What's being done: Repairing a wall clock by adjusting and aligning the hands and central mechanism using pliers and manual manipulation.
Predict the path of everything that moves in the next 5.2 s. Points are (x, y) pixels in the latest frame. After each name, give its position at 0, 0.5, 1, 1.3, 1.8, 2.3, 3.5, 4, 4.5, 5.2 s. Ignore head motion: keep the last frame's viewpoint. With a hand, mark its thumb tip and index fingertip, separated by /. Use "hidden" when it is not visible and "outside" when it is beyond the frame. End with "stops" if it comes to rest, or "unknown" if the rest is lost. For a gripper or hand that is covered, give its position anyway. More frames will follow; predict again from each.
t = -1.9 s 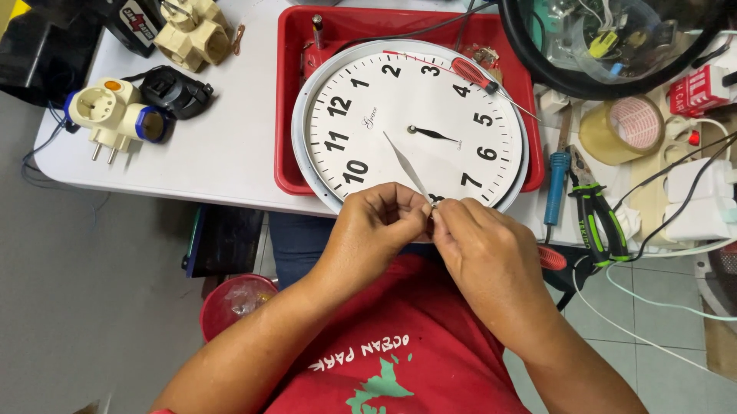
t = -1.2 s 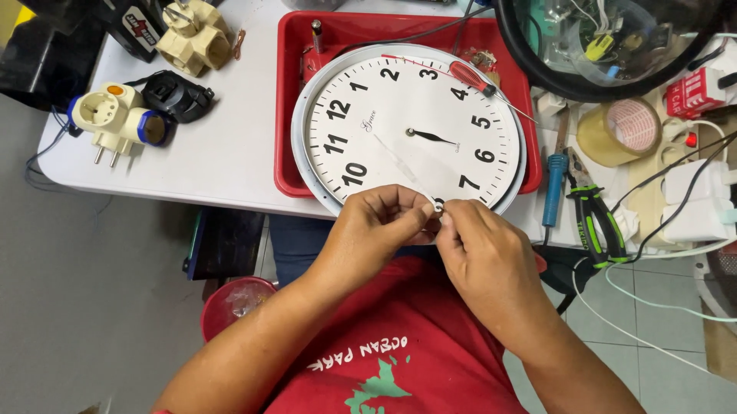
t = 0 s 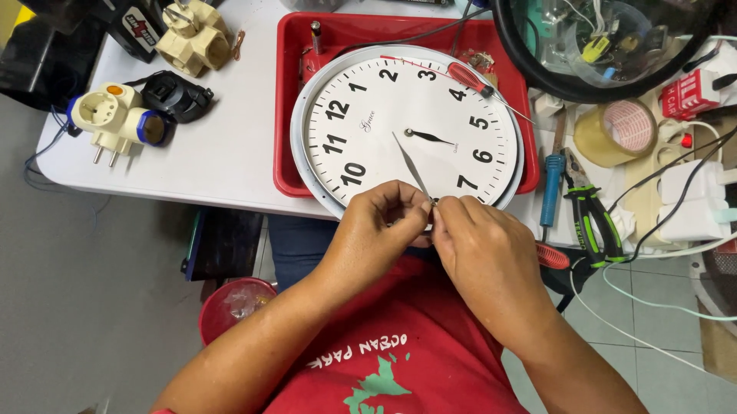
long black minute hand: (412, 168) (434, 158) (432, 156) (431, 157) (433, 157) (418, 156) (417, 158) (425, 162) (419, 162) (413, 156)
tool with ribbed red handle: (550, 256) (542, 262) (546, 258) (548, 252) (548, 242) hidden hidden (532, 272) (526, 270) (472, 219)
left hand: (430, 206)/(432, 212) (431, 207)/(435, 208) (426, 208)/(432, 210) (424, 208)/(431, 211) (424, 208)/(429, 212) (435, 202)/(444, 203) (426, 204)/(430, 204) (428, 204)/(432, 206) (428, 203)/(430, 205) (430, 203)/(438, 201)
right hand: (441, 213)/(446, 223) (439, 208)/(442, 219) (438, 210)/(439, 216) (440, 210)/(442, 222) (442, 210)/(444, 230) (451, 210)/(445, 211) (449, 213)/(443, 210) (445, 207)/(442, 211) (440, 206)/(438, 214) (453, 202)/(449, 200)

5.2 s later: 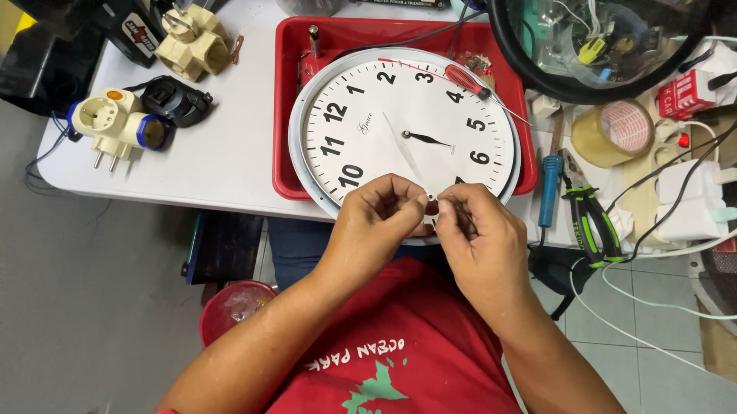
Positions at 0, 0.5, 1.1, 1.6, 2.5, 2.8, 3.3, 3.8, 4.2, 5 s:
long black minute hand: (408, 156) (413, 171) (416, 161) (439, 113) (395, 91) (385, 104) (385, 105) (385, 105) (391, 112) (399, 116)
tool with ribbed red handle: (466, 219) (466, 217) (475, 212) (502, 119) (500, 94) (503, 102) stops
left hand: (425, 203)/(433, 201) (434, 206)/(433, 208) (428, 203)/(426, 200) (394, 119)/(399, 122) (390, 96)/(390, 102) (380, 112)/(386, 109) (373, 112)/(382, 109) (372, 115)/(379, 110) (382, 123)/(387, 118) (382, 130)/(396, 123)
right hand: (448, 202)/(443, 200) (449, 202)/(441, 210) (459, 204)/(453, 198) (475, 125)/(464, 106) (415, 101)/(414, 106) (421, 120)/(419, 120) (421, 122)/(416, 124) (420, 120)/(415, 123) (423, 125)/(416, 126) (425, 124)/(414, 123)

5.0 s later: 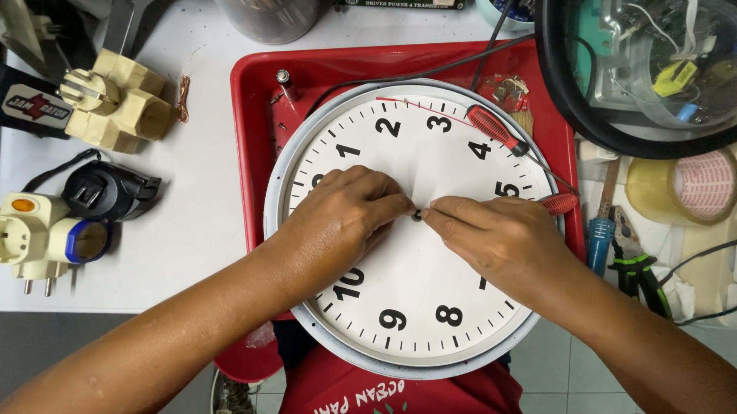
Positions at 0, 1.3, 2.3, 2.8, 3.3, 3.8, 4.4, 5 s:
long black minute hand: (411, 213) hidden (407, 214) (399, 211) (375, 206) (383, 205) (384, 205) (410, 214)
tool with ribbed red handle: (557, 204) (558, 203) (559, 205) (570, 209) (570, 211) (639, 248) (627, 247) (578, 227)
left hand: (387, 218)/(406, 211) (392, 226)/(409, 220) (392, 210)/(402, 202) (386, 216)/(390, 199) (344, 170)/(341, 157) (373, 208)/(377, 189) (364, 200)/(376, 192) (402, 215)/(417, 206)
right hand: (444, 219)/(431, 216) (442, 227)/(426, 221) (445, 226)/(430, 222) (447, 215)/(443, 211) (449, 211)/(440, 213) (490, 249)/(490, 219) (481, 247)/(483, 227) (460, 232)/(436, 224)

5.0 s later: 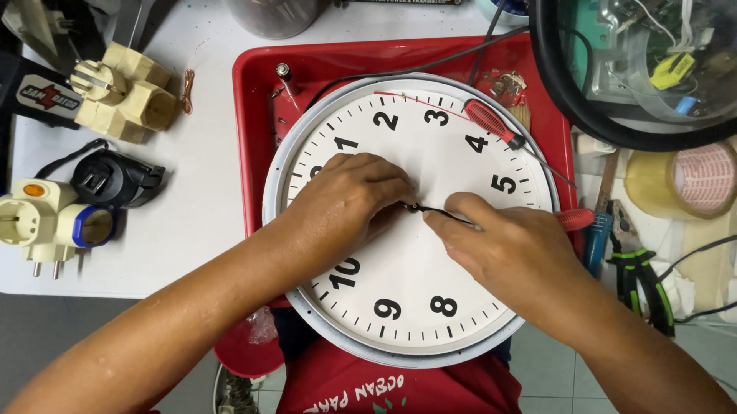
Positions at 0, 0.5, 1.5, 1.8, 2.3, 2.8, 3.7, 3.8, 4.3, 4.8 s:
long black minute hand: (408, 206) (407, 205) (373, 195) (373, 195) (382, 194) (396, 204) (401, 201) (401, 199) (375, 193) (379, 193)
tool with ribbed red handle: (573, 219) (562, 211) (638, 233) (663, 274) (577, 243) (565, 239) (562, 235) (563, 234) (564, 236) (566, 243)
left hand: (400, 207)/(414, 198) (404, 204)/(413, 199) (323, 170)/(337, 138) (277, 183)/(286, 169) (356, 192)/(368, 176) (362, 194)/(373, 193) (356, 196)/(375, 190) (356, 196)/(376, 190) (339, 184)/(346, 168) (354, 187)/(357, 175)
right hand: (457, 223)/(433, 216) (448, 213)/(428, 210) (514, 202)/(495, 189) (537, 221)/(520, 207) (446, 218)/(439, 204) (438, 225)/(427, 219) (438, 223)/(420, 216) (439, 223)/(420, 214) (449, 211)/(433, 197) (444, 218)/(433, 205)

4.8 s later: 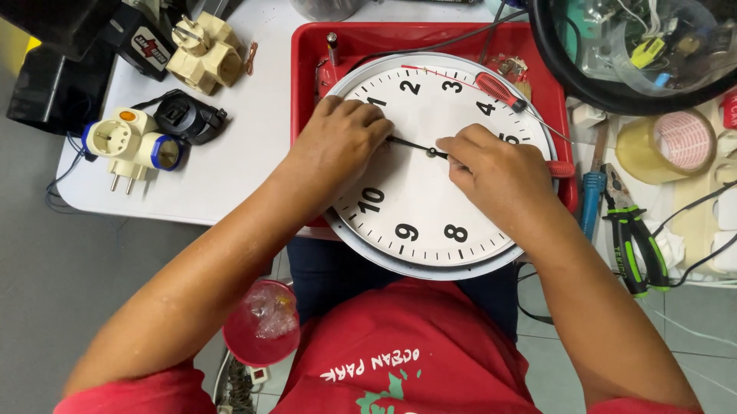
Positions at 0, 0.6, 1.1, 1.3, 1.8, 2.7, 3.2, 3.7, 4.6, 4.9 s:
long black minute hand: (401, 141) (419, 146) (420, 146) (419, 146) (417, 145) (419, 146) (419, 146) (396, 138) (400, 140) (402, 141)
tool with ribbed red handle: (558, 169) (557, 162) (561, 160) (560, 158) (554, 156) (541, 155) (542, 154) (543, 158) (593, 158) (637, 176)
left hand: (379, 140)/(383, 129) (391, 142)/(403, 140) (383, 143)/(402, 140) (383, 143)/(403, 140) (383, 141)/(402, 139) (388, 143)/(401, 138) (388, 143)/(402, 140) (353, 122)/(360, 120) (368, 131)/(375, 130) (356, 112)/(363, 114)
right hand: (456, 156)/(447, 145) (453, 165)/(438, 153) (458, 168)/(441, 151) (457, 168)/(442, 156) (449, 144)/(445, 140) (440, 150)/(436, 139) (440, 148)/(435, 139) (441, 147)/(437, 140) (482, 130)/(476, 121) (509, 146)/(504, 140)

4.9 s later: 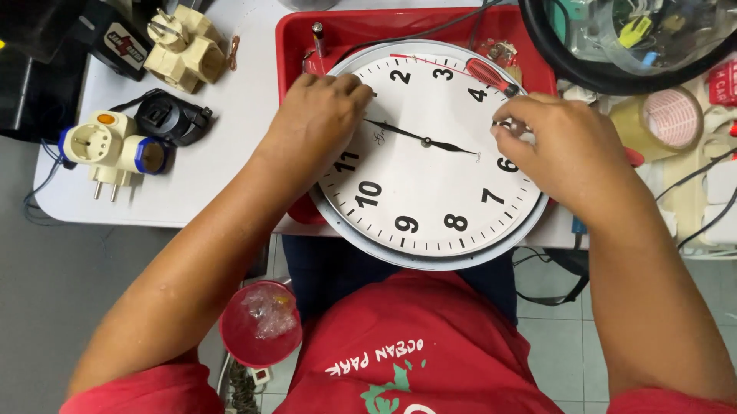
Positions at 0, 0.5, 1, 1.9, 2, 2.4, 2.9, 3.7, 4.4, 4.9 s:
long black minute hand: (394, 130) (394, 130) (393, 148) (404, 132) (405, 128) (413, 121) (428, 116) (443, 117) (451, 127) (416, 118)
tool with ribbed red handle: (633, 156) (653, 189) (672, 219) (673, 225) (674, 226) (672, 225) (671, 225) (669, 225) (670, 224) (566, 146)
left hand: (347, 105)/(355, 106) (326, 167)/(319, 158) (361, 187)/(360, 176) (362, 159)/(397, 135) (370, 150)/(399, 129) (379, 144)/(409, 126) (388, 146)/(424, 124) (396, 148)/(429, 128) (411, 145)/(430, 136) (404, 165)/(421, 158)
right hand: (505, 132)/(499, 127) (539, 211)/(534, 204) (544, 185)/(544, 159) (546, 186)/(547, 164) (546, 186)/(548, 163) (546, 187)/(546, 163) (546, 188)/(545, 163) (546, 187)/(545, 165) (544, 186)/(545, 164) (458, 144)/(448, 130)

